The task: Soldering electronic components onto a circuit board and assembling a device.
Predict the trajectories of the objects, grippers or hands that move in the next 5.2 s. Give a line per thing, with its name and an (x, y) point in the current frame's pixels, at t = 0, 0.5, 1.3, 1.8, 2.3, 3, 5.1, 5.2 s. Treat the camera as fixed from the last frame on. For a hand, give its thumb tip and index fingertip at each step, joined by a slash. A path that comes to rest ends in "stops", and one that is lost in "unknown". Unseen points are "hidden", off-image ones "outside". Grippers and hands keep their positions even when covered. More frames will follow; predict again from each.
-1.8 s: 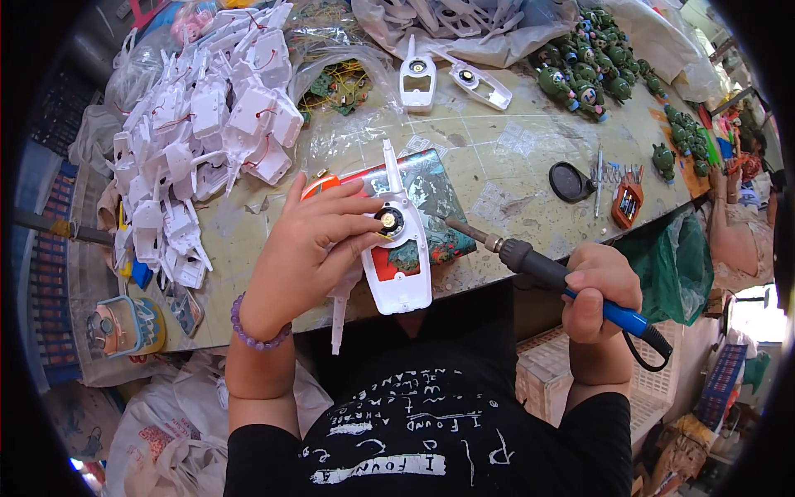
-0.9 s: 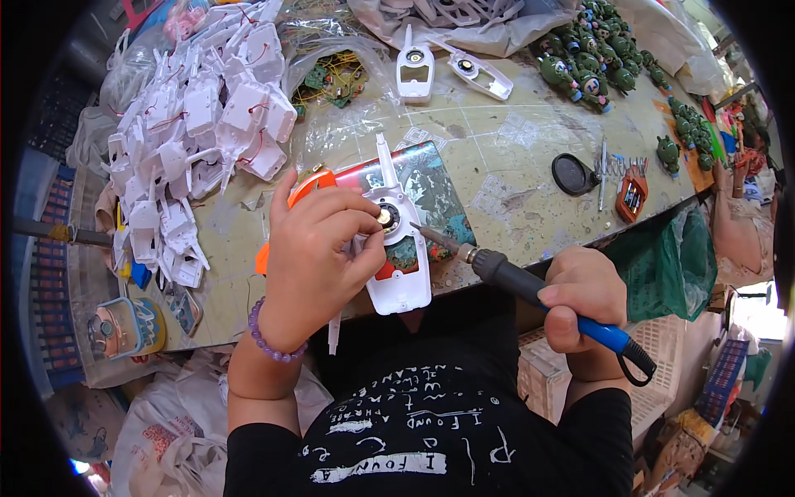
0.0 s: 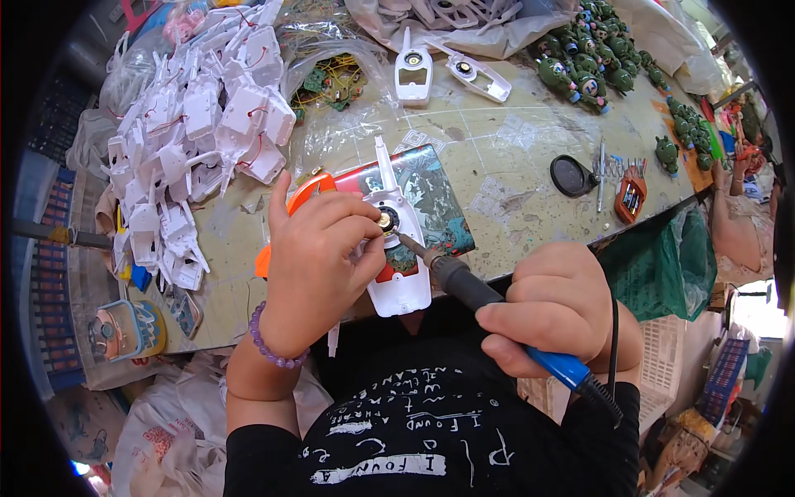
blue and black soldering iron: (487, 304) (588, 250) (636, 163) (632, 170) stops
white walkie-talkie front shell with speaker: (396, 247) (406, 245) (393, 240) (394, 233) (365, 241) (324, 253) hidden hidden
white walkie-talkie back shell with wires: (338, 311) (338, 311) (338, 311) (338, 311) (320, 264) (335, 245) hidden hidden
left hand: (371, 237)/(368, 237) (381, 236)/(377, 234) (365, 234)/(362, 232) (301, 219)/(303, 181) (302, 251)/(309, 234) (336, 307)/(364, 320) (210, 361)/(225, 361) (217, 359)/(230, 357)
right hand: (483, 331)/(485, 314) (617, 269)/(622, 256) (644, 151)/(645, 156) (412, 165)/(423, 142) (302, 201)/(281, 167) (362, 358)/(351, 323) (425, 345)/(413, 333) (435, 340)/(427, 329)

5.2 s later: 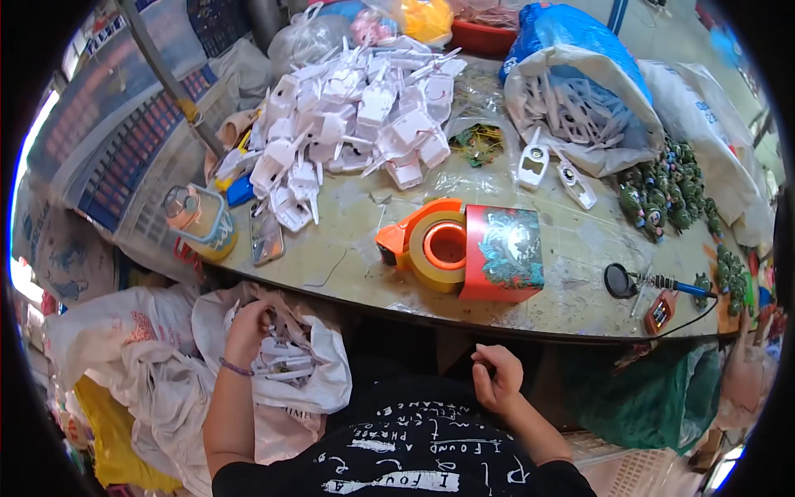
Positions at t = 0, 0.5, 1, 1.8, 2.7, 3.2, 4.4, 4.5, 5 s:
white walkie-talkie back shell with red wires: (407, 132) (407, 132) (407, 132) (414, 176) (436, 249) (436, 249) hidden hidden hidden
left hand: (260, 300)/(271, 306) (365, 261)/(363, 242) (351, 245)/(349, 232) (397, 226)/(406, 246) (467, 171)/(472, 163) (471, 165)/(484, 156) (503, 299)/(545, 253) (503, 305)/(540, 238) (515, 267)/(524, 198)
right hand: (475, 363)/(477, 347) (555, 306)/(560, 299) (550, 305)/(555, 298) (549, 304)/(554, 301) (548, 308)/(554, 304) (542, 314)/(552, 307) (512, 294)/(533, 246) (511, 296)/(529, 246) (506, 295)/(515, 249)

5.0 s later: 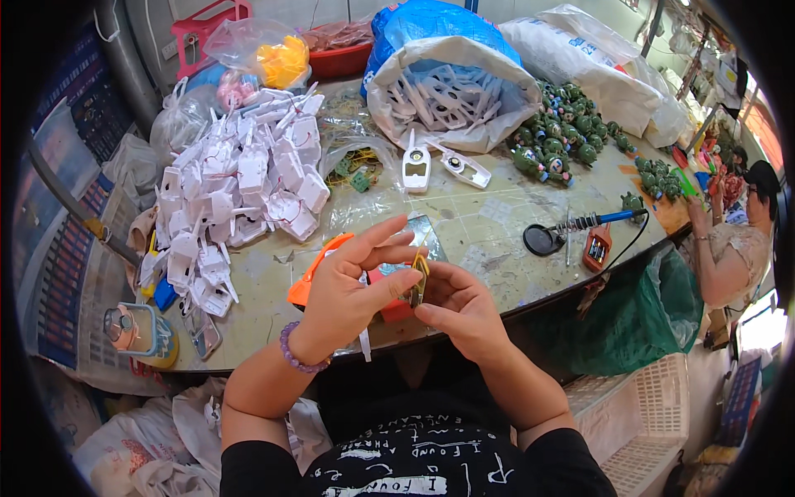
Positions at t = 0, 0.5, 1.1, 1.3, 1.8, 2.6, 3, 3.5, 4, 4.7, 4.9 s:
white walkie-talkie back shell with red wires: hidden hidden (348, 286) (352, 299) (354, 299) (357, 307) (358, 299) (357, 300) (355, 303) (357, 312) (353, 313)
green circuit board with yellow wires: (417, 285) (407, 277) (397, 270) (397, 270) (397, 270) (386, 252) (414, 237) (435, 196) (405, 255) (397, 253) (404, 254)
left hand: (412, 283)/(399, 213) (390, 249)/(401, 234) (346, 253)/(347, 233) (356, 252)/(354, 232) (360, 258)/(363, 244) (372, 275)/(374, 260) (369, 264)/(366, 244) (361, 250)/(360, 234) (374, 257)/(370, 250) (376, 262)/(373, 257) (376, 265)/(374, 257)
right hand: (420, 308)/(414, 261) (421, 269)/(443, 208) (492, 268)/(495, 242) (454, 304)/(463, 271) (407, 353)/(418, 281) (392, 291)/(386, 262) (415, 249)/(421, 223) (445, 205)/(451, 181) (418, 261)/(414, 239) (401, 259)/(399, 250) (411, 256)/(412, 236)

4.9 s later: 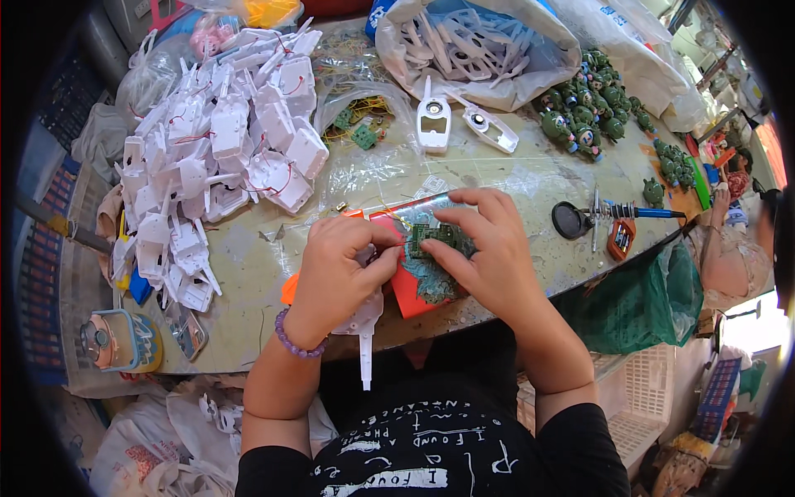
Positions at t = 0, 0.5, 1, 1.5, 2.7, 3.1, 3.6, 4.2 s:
blue and black soldering iron: (626, 211) (626, 211) (626, 211) (619, 215) (548, 341) (532, 355) (474, 366) hidden
white walkie-talkie back shell with red wires: (361, 307) (365, 310) (359, 308) (360, 317) (361, 313) (365, 316) stops
left hand: (394, 253)/(391, 241) (389, 260)/(388, 251) (381, 264)/(383, 257) (391, 266)/(392, 261) (390, 258)/(388, 249) (391, 268)/(392, 260) stops
right hand: (438, 242)/(440, 216) (427, 241)/(428, 214) (644, 216)/(644, 215) (641, 203)/(632, 207) (580, 398)/(575, 355) (554, 415)/(556, 368) (459, 418)/(483, 387) unknown

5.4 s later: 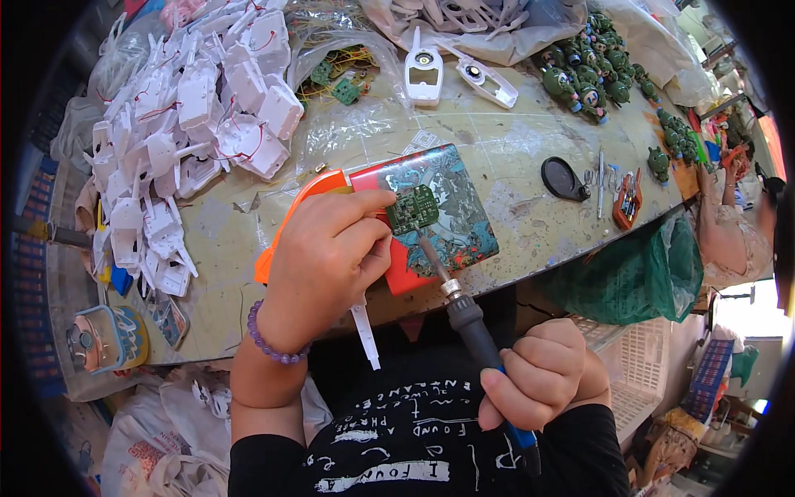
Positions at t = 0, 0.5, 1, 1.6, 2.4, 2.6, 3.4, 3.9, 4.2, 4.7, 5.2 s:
blue and black soldering iron: (479, 345) (523, 328) (552, 324) (514, 184) (452, 156) (452, 159) (560, 237) (526, 309) (522, 315) (517, 315) (512, 314)
white walkie-talkie back shell with red wires: (354, 301) (346, 284) (346, 284) (347, 293) (352, 292) (355, 288) stops
left hand: (380, 240)/(376, 235) (373, 243)/(373, 223) (359, 222)/(362, 209) (378, 230)/(370, 224) (387, 236)/(385, 226) (389, 236)/(386, 227) (382, 234)/(377, 228) stops
right hand: (461, 411)/(488, 378) (499, 393)/(531, 358) (557, 384)/(565, 341) (556, 213)/(523, 177) (480, 166)/(453, 144) (479, 171)/(453, 147) (609, 264)/(580, 233) (524, 343)/(531, 320) (524, 352)/(522, 326) (513, 346)/(517, 327) (508, 347)/(513, 328)

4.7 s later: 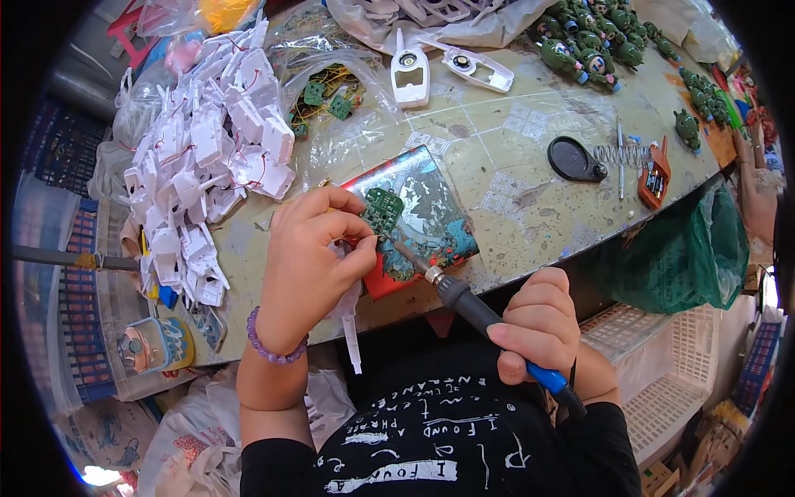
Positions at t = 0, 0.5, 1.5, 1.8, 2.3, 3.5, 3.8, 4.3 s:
blue and black soldering iron: (482, 319) (477, 318) (465, 335) (485, 331) (468, 328) (727, 210) (653, 157) (651, 163)
right hand: (488, 351)/(489, 332) (483, 351)/(485, 332) (459, 374)/(469, 348) (480, 367)/(487, 341) (465, 366)/(472, 341) (757, 211)/(738, 205) (663, 138)/(651, 148) (615, 192)/(612, 191)

